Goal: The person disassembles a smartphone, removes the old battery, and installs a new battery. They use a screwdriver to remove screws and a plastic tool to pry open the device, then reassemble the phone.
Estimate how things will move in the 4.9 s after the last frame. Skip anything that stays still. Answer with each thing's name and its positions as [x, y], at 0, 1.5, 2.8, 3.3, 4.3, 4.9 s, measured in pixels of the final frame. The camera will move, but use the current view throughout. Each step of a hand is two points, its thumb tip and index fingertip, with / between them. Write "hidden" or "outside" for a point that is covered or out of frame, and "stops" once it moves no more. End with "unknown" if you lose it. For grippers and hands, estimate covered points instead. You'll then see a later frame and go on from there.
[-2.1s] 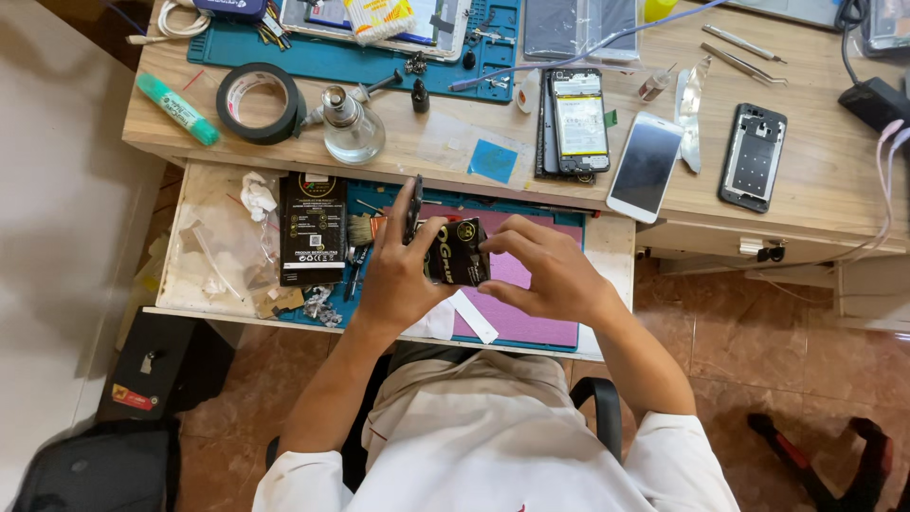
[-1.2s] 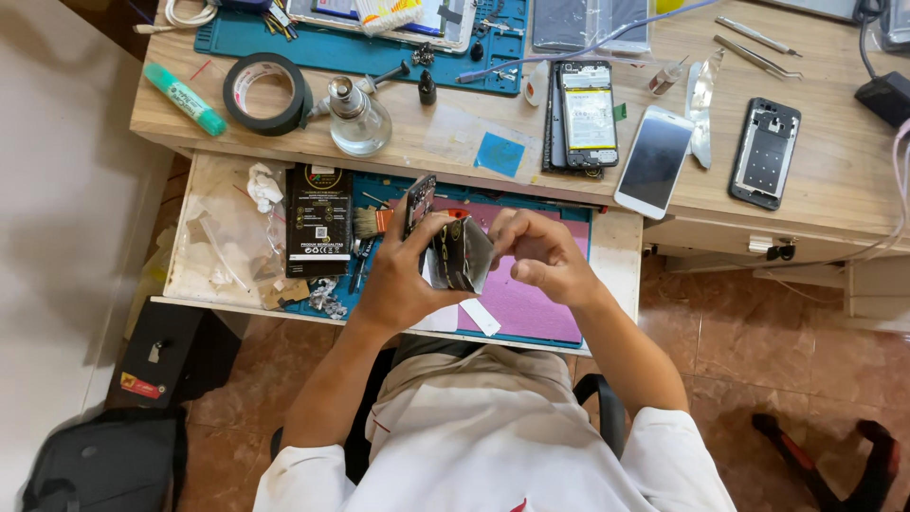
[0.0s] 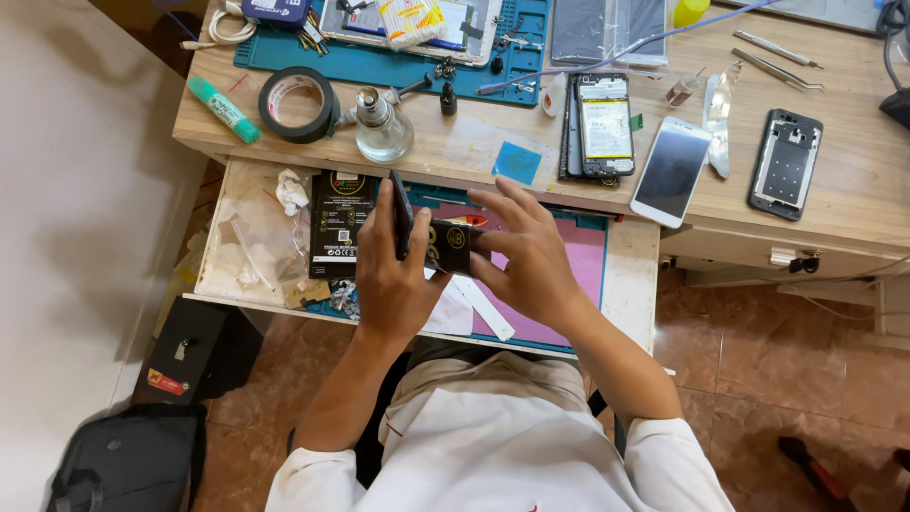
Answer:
opened smartphone with exposed battery: [401, 213] [458, 191] [490, 167] [552, 272] [539, 305] [539, 305]
black OG Plus box: [448, 246] [373, 231] stops
replacement phone screen: hidden [549, 169] [518, 212] [685, 248] [584, 256] [519, 295]
small green pull tab: hidden hidden hidden [670, 232] [563, 249] [506, 306]
left hand: [448, 244]/[427, 210] [462, 180]/[457, 152] [529, 211]/[504, 146] [556, 273]/[561, 249] [506, 262]/[505, 278] [497, 272]/[539, 277]
right hand: [468, 252]/[473, 251] [608, 181]/[602, 184] [519, 250]/[535, 190] [686, 309]/[666, 241] [638, 266]/[569, 256] [547, 265]/[544, 296]

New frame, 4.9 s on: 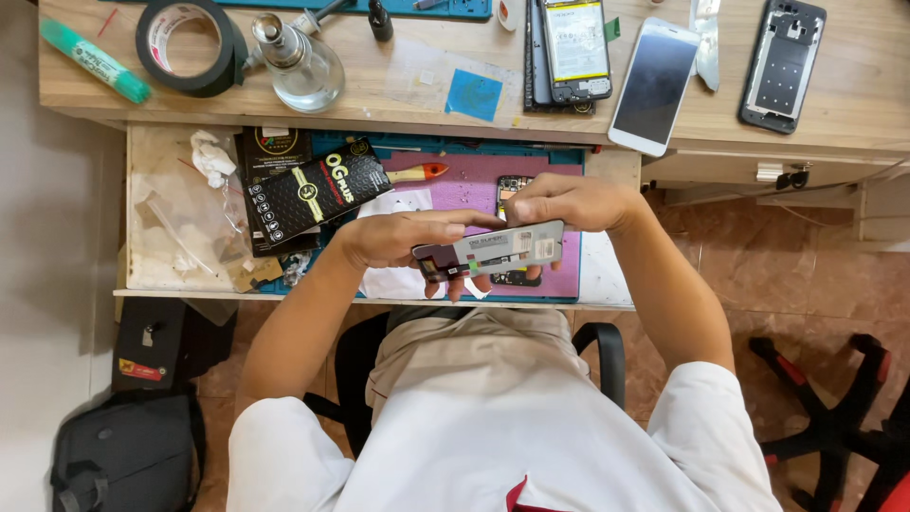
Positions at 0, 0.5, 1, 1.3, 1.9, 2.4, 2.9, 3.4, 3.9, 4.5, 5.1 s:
replacement phone screen: [488, 252] [462, 177] [458, 178] [459, 179] [461, 176] [460, 179] [460, 177] [462, 160] [452, 150] [458, 160] [450, 167]
left hand: [458, 231]/[508, 228] [431, 168]/[481, 182] [433, 164]/[476, 192] [432, 167]/[475, 193] [444, 168]/[475, 203] [442, 164]/[474, 201] [442, 163]/[458, 217] [435, 182]/[472, 159] [430, 183]/[450, 138] [421, 190]/[463, 156] [412, 180]/[461, 168]
right hand: [516, 213]/[516, 247] [459, 202]/[462, 188] [462, 197]/[453, 195] [457, 202]/[455, 198] [460, 193]/[465, 181] [456, 205]/[459, 201] [456, 196]/[468, 187] [466, 186]/[475, 189] [468, 189]/[473, 179] [466, 197]/[454, 192] [478, 199]/[465, 197]

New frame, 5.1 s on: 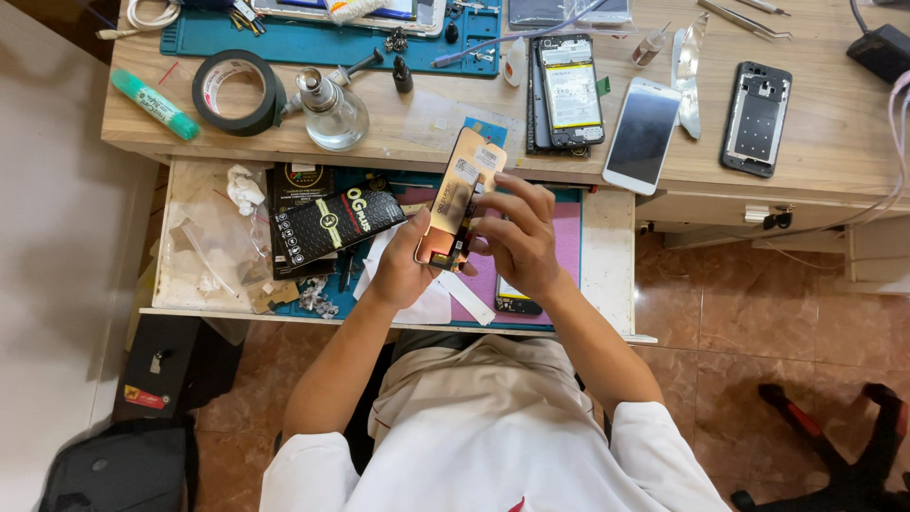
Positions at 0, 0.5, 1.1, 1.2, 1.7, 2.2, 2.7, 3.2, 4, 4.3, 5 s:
replacement phone screen: [461, 199] [445, 199] [347, 187] [338, 187] [331, 192] [272, 190] [352, 207] [503, 249] [514, 236] [521, 243] [537, 232]
small green pull tab: hidden [467, 227] [438, 266] [427, 272] hidden hidden hidden [368, 222] stops
left hand: [427, 210]/[470, 201] [407, 205]/[457, 206] [295, 213]/[366, 191] [283, 216]/[354, 187] [278, 219]/[346, 191] [223, 230]/[285, 187] [301, 227]/[371, 212] [451, 241]/[514, 257] [466, 226]/[526, 249] [476, 245]/[493, 210] [534, 288]/[523, 231]
right hand: [485, 226]/[473, 225] [490, 225]/[477, 226] [445, 259]/[447, 257] [433, 264]/[433, 262] [444, 277]/[449, 270] [370, 221]/[373, 218] [406, 187]/[398, 185] [555, 277]/[548, 137] [546, 226]/[539, 235] [553, 221]/[542, 233] [559, 220]/[553, 232]

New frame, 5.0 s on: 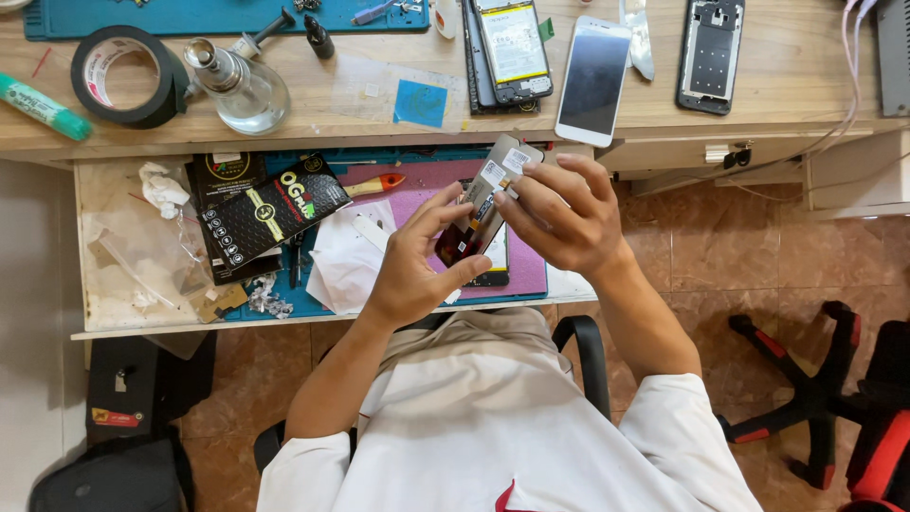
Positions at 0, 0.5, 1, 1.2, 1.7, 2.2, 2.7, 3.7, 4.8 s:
opened smartphone with exposed battery: [492, 256] [492, 256] [492, 256] [492, 256] [492, 256] [492, 256] [488, 229] [462, 227] [458, 224]
replacement phone screen: [483, 203] [484, 226] [504, 212] [515, 213] [579, 226] [544, 240] [552, 237] [526, 252] [511, 254]
left hand: [488, 263]/[471, 202] [453, 229]/[456, 181] [489, 213]/[475, 179] [499, 216]/[484, 186] [422, 226]/[435, 205] [454, 230]/[455, 205] [463, 231]/[450, 201] [463, 251]/[455, 203] [457, 250]/[454, 205]
right hand: [504, 188]/[499, 202] [510, 203]/[502, 218] [478, 267]/[537, 195] [485, 238]/[549, 184] [545, 267]/[600, 170] [553, 247]/[545, 196] [566, 238]/[545, 194] [532, 296]/[507, 207] [513, 293]/[489, 208]

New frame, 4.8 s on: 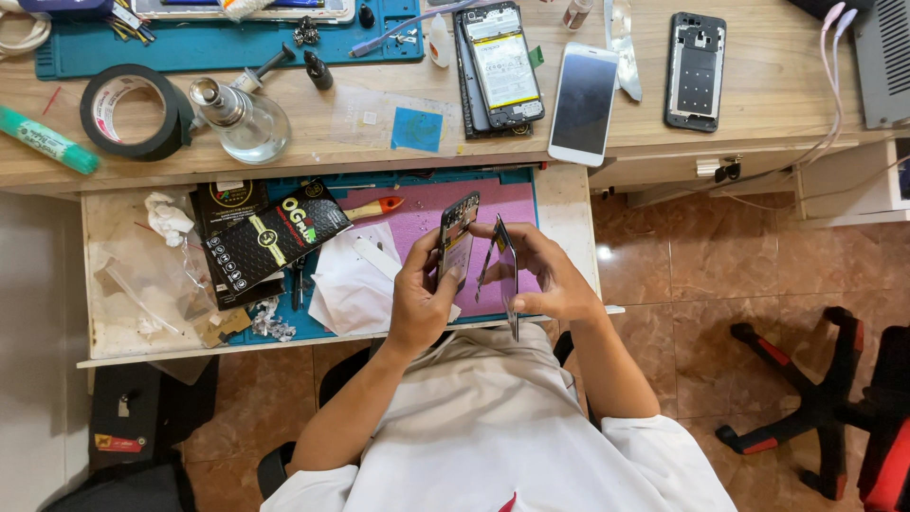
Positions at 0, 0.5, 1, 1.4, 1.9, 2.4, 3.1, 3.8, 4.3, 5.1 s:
opened smartphone with exposed battery: [455, 247] [456, 250] [461, 264] [463, 265] [459, 264] [453, 267] [425, 254] [415, 252] [427, 266] [428, 257]
replacement phone screen: [508, 276] [491, 280] [512, 270] [512, 276] [499, 279] [505, 241] [492, 268] [485, 288] [476, 290] [474, 289]
left hand: [456, 271]/[451, 228] [453, 271]/[452, 228] [457, 279]/[456, 235] [461, 275]/[453, 229] [461, 275]/[449, 228] [467, 278]/[445, 238] [449, 256]/[433, 229] [426, 257]/[429, 215] [464, 329]/[461, 223] [468, 325]/[456, 217]
right hand: [510, 314]/[485, 230] [480, 329]/[479, 245] [515, 308]/[493, 229] [504, 323]/[496, 234] [483, 324]/[486, 240] [481, 271]/[508, 190] [471, 300]/[500, 222] [462, 312]/[498, 243] [461, 315]/[494, 256] [470, 326]/[504, 263]

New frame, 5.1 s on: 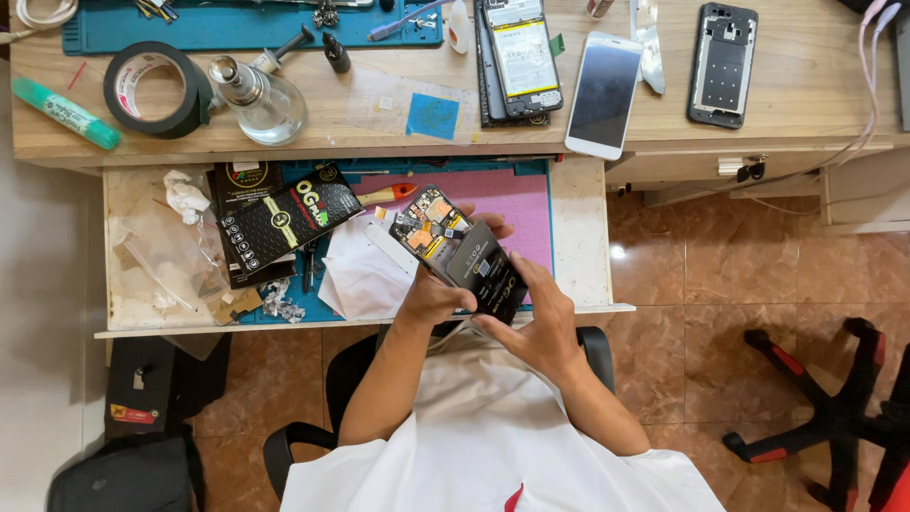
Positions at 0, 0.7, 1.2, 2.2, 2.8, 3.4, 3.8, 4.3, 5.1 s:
opened smartphone with exposed battery: [438, 238] [475, 262] [468, 265] [465, 260] [473, 255] [482, 215] stops
replacement phone screen: [483, 277] [494, 306] [489, 303] [482, 297] [493, 299] [495, 261] stops
left hand: [476, 312]/[468, 204] [489, 349]/[521, 268] [479, 348]/[514, 278] [481, 341]/[510, 257] [480, 327]/[514, 257] [494, 272]/[525, 197] [490, 272]/[519, 196] [484, 275]/[520, 208] [486, 279]/[522, 214]
right hand: [478, 314]/[515, 253] [505, 246]/[499, 222] [474, 227]/[472, 229] [492, 254]/[486, 254] [495, 242]/[492, 242] [518, 195]/[512, 198] [510, 203]/[504, 204] [499, 193]/[494, 193] [496, 196]/[499, 195]

